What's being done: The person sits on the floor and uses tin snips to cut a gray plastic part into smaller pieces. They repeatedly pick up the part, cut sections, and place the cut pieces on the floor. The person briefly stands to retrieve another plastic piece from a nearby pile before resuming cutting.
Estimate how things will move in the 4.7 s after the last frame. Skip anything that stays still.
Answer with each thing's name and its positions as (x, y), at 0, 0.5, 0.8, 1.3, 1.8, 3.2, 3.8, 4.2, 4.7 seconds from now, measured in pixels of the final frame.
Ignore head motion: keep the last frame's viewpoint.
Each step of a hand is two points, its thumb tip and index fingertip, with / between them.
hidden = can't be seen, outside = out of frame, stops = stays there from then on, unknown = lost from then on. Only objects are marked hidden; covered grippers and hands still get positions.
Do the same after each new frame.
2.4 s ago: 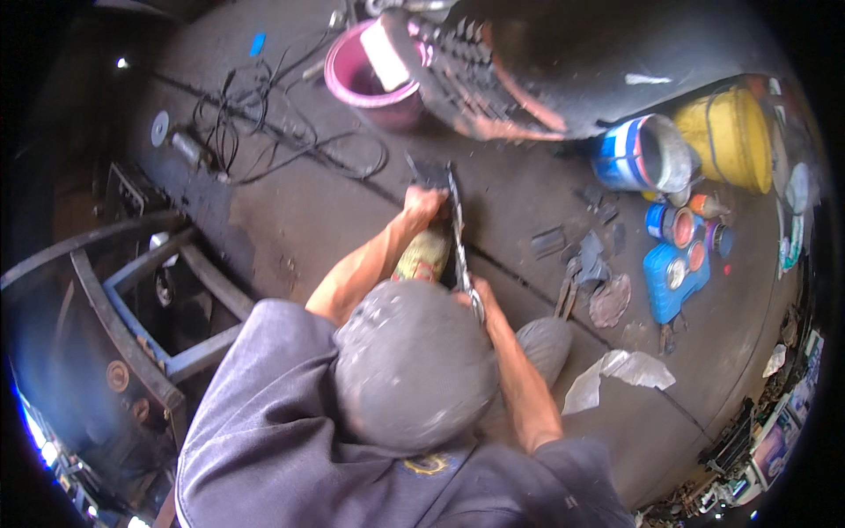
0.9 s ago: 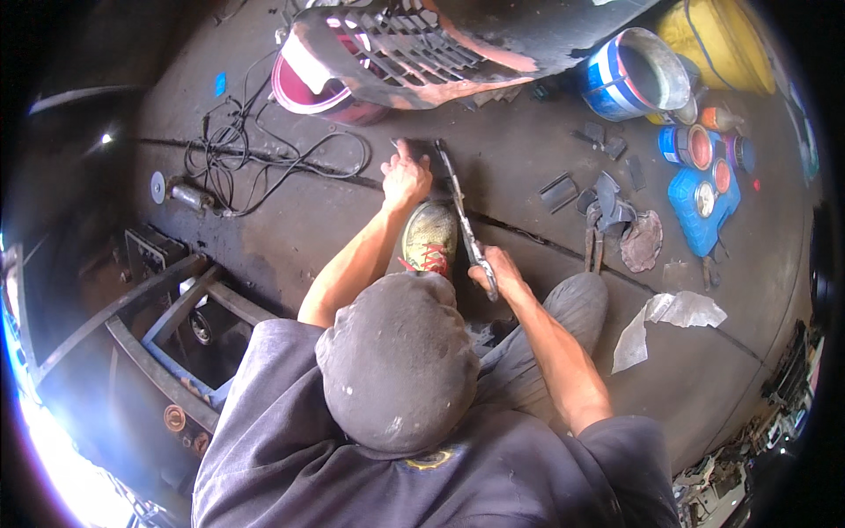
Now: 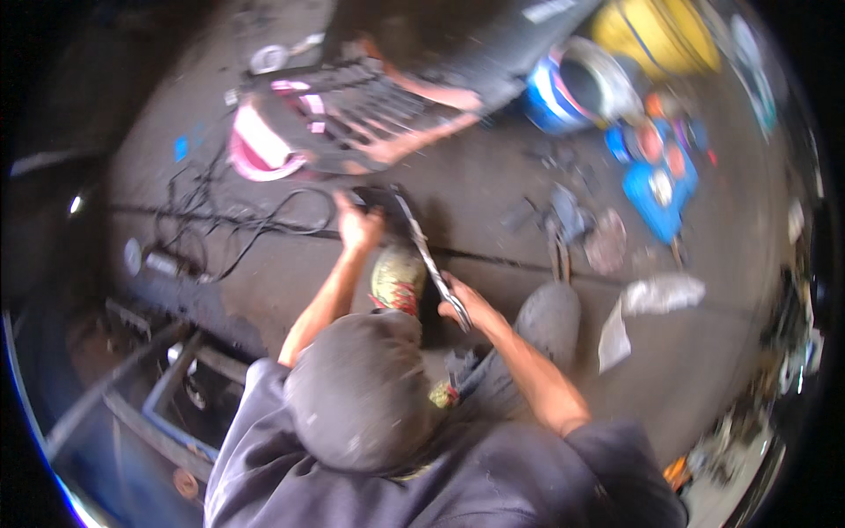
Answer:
gray plastic piece: (371, 199) (391, 210) (416, 227) (427, 279) (395, 211) (410, 273) (397, 231) (399, 210) (387, 219)
metal tin snips: (425, 251) (431, 289) (415, 330) stops
long-handled metal pincers: (558, 248) (558, 248) (558, 248) (558, 248) (555, 256) (468, 316) (548, 259) (507, 281) (461, 277)
left hand: (383, 208)/(352, 191) (379, 216)/(369, 204) (407, 238)/(401, 214) (422, 280)/(423, 269) (382, 222)/(376, 213) (396, 282)/(411, 263) (385, 230)/(386, 220) (390, 220)/(378, 214) (379, 234)/(366, 208)
right hand: (445, 311)/(445, 283) (454, 324)/(459, 281) (442, 265)/(442, 244) (453, 301)/(461, 278) (545, 279)/(556, 267) (450, 347)/(453, 336) (536, 283)/(543, 282) (497, 306)/(498, 290) (457, 292)/(467, 267)

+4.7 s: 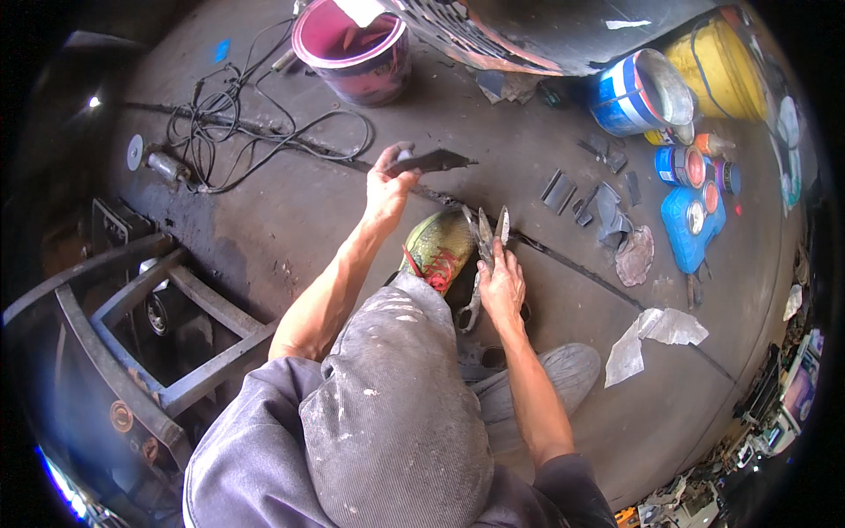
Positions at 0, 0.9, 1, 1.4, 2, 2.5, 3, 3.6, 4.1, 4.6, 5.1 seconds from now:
gray plastic piece: (432, 161) (457, 202) (452, 202) (438, 199) (439, 196) (430, 208) (447, 234) (448, 193) (456, 196) (446, 178) (458, 174)
long-handled metal pincers: (488, 251) (478, 256) (472, 258) (489, 237) (474, 243) (464, 260) (488, 262) (494, 242) (489, 240) (531, 236) (525, 263)
left hand: (419, 175)/(411, 145) (449, 218)/(440, 191) (442, 218)/(431, 193) (432, 203)/(429, 191) (427, 200)/(432, 191) (423, 180)/(414, 164) (449, 202)/(461, 222) (436, 208)/(438, 186) (440, 216)/(449, 193) (430, 193)/(439, 177) (432, 173)/(438, 174)
right hand: (482, 265)/(498, 241) (471, 279)/(485, 256) (465, 280)/(479, 259) (482, 265)/(488, 244) (463, 269)/(468, 244) (450, 294)/(458, 285) (471, 285)/(476, 270) (492, 268)/(504, 239) (493, 267)/(508, 245) (517, 254)/(521, 255) (507, 242)/(515, 229)

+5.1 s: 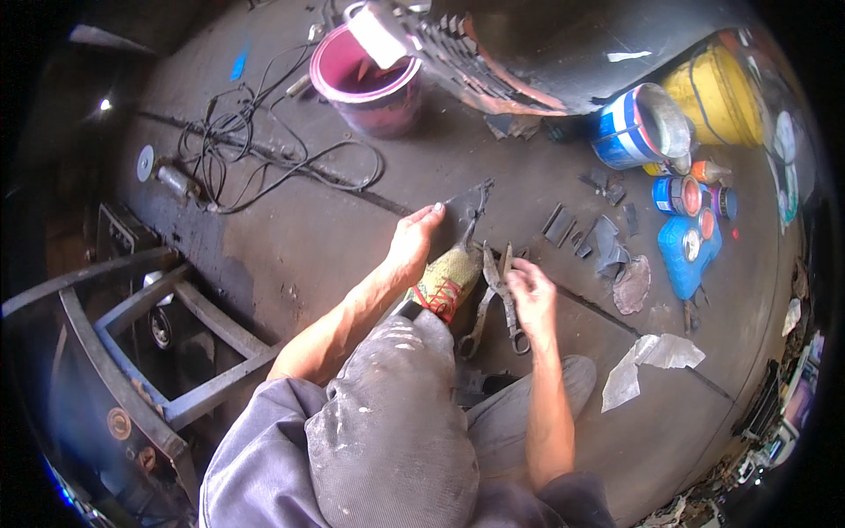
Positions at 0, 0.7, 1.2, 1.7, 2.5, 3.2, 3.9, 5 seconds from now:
gray plastic piece: (466, 209) (578, 181) (565, 186) (539, 200) (499, 201) (466, 214) (453, 191) (453, 191)
left hand: (442, 207)/(446, 208) (441, 174)/(450, 199) (485, 196)/(490, 205) (497, 215)/(500, 209) (476, 225)/(481, 220) (444, 230)/(444, 215) (415, 204)/(402, 191) (205, 187)/(204, 205)
right hand: (511, 275)/(518, 262) (567, 216)/(564, 212) (558, 223)/(558, 215) (533, 233)/(530, 225) (505, 244)/(508, 231) (493, 330)/(517, 308) (520, 323)/(526, 333) (531, 258)/(532, 255)

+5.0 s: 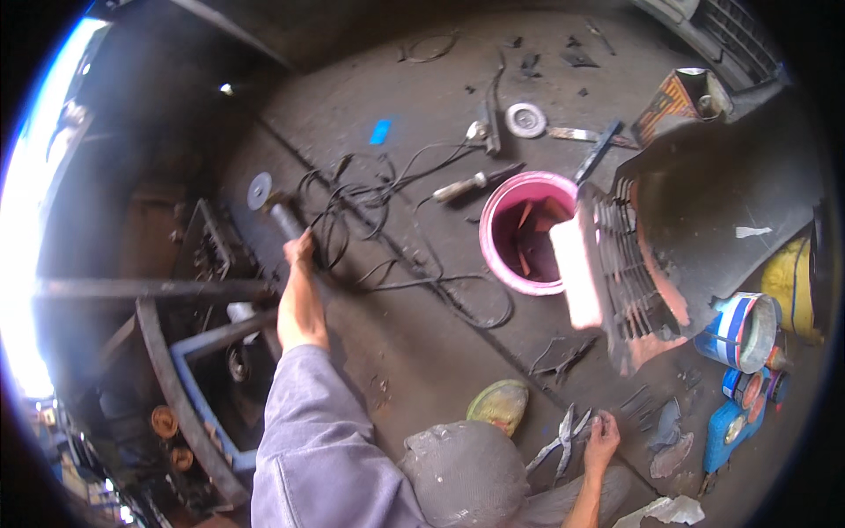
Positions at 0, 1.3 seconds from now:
corded angle grinder: (280, 214) outside
left hand: (312, 229)/(306, 245) (515, 479)/(529, 451)
right hand: (599, 420)/(600, 415) (600, 458)/(606, 436)

